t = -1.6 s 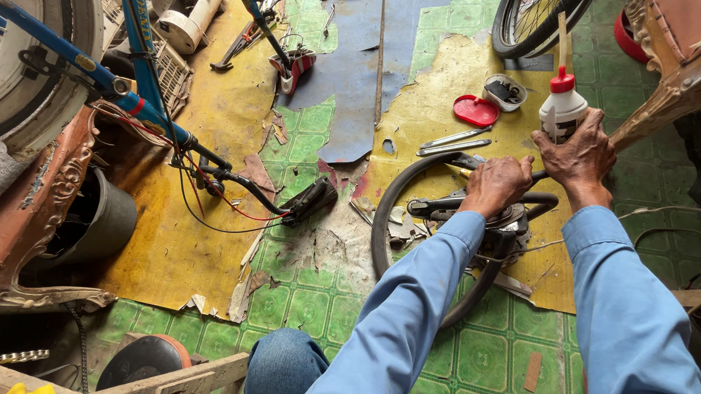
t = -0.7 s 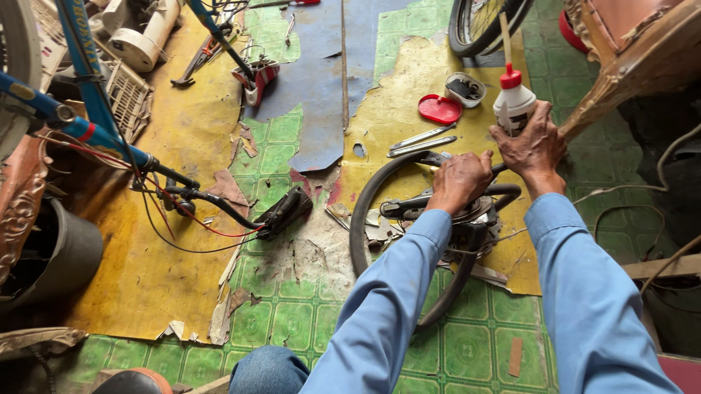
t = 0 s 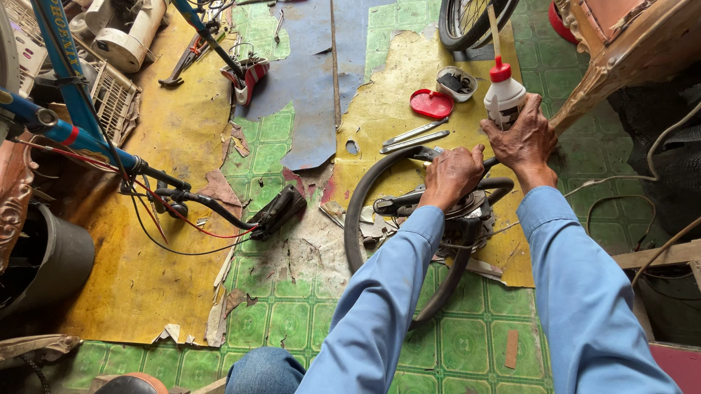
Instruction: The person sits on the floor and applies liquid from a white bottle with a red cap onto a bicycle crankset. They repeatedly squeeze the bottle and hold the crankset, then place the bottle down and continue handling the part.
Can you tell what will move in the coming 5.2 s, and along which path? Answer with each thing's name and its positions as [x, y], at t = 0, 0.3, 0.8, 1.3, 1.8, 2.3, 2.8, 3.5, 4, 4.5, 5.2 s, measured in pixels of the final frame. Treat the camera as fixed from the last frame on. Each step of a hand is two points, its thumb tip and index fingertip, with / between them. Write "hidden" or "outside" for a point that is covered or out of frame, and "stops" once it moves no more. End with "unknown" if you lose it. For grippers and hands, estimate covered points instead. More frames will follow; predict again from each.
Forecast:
white squeeze bottle with red cap: [505, 100] [504, 99] [503, 100] [504, 98] [504, 98] [506, 97] [531, 91] [550, 225] [530, 249] [523, 240] [525, 243]
right hand: [482, 125]/[521, 101] [482, 126]/[521, 101] [480, 125]/[519, 100] [481, 124]/[521, 98] [482, 122]/[522, 98] [481, 122]/[522, 98] [499, 112]/[545, 86] [540, 237]/[559, 213] [538, 274]/[553, 249] [533, 265]/[545, 236] [531, 268]/[547, 241]

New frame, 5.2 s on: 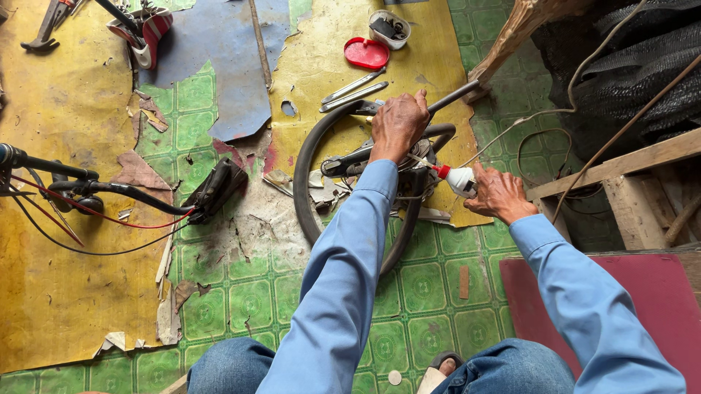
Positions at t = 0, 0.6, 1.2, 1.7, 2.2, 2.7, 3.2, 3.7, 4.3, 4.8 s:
white squeeze bottle with red cap: [461, 181] [465, 186] [526, 132] [471, 10] [453, 21] [459, 31] stops
right hand: [468, 202]/[479, 176] [466, 208]/[477, 184] [500, 149]/[524, 134] [446, 39]/[481, 10] [433, 46]/[467, 24] [435, 57]/[469, 41] [435, 60]/[465, 45] stops

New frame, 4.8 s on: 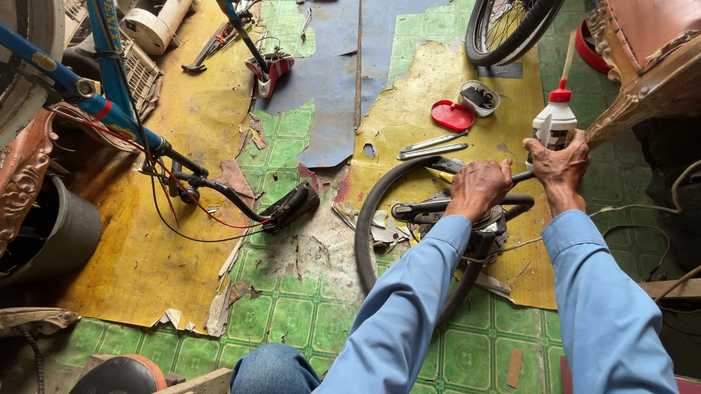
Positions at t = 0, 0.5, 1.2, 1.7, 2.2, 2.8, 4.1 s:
white squeeze bottle with red cap: [555, 123] [555, 123] [555, 122] [539, 99] [529, 111] [533, 114] [531, 116]
right hand: [527, 141]/[562, 133] [527, 142]/[560, 133] [526, 141]/[560, 131] [516, 122]/[553, 100] [511, 136]/[548, 114] [512, 138]/[550, 120] [511, 139]/[549, 121]

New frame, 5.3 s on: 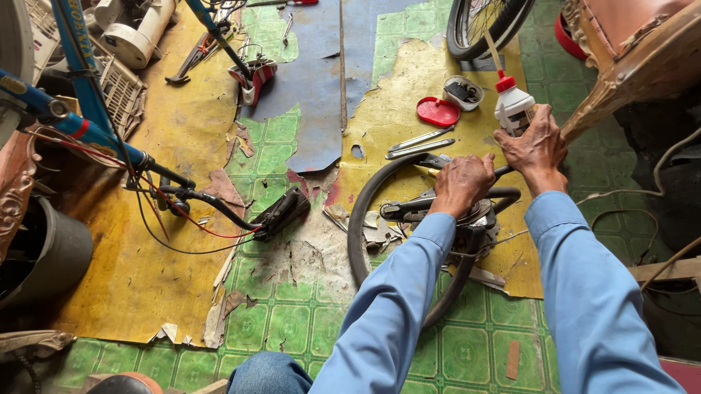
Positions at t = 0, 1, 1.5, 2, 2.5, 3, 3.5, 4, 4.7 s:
white squeeze bottle with red cap: [515, 108] [552, 100] [566, 231] [529, 261] [526, 248] [526, 258] [535, 256] [532, 251] [569, 270]
right hand: [496, 134]/[533, 111] [519, 123]/[562, 103] [543, 243]/[574, 219] [534, 285]/[548, 259] [533, 273]/[547, 247] [526, 283]/[547, 258] [535, 280]/[553, 259] [533, 274]/[553, 253] [546, 285]/[573, 271]

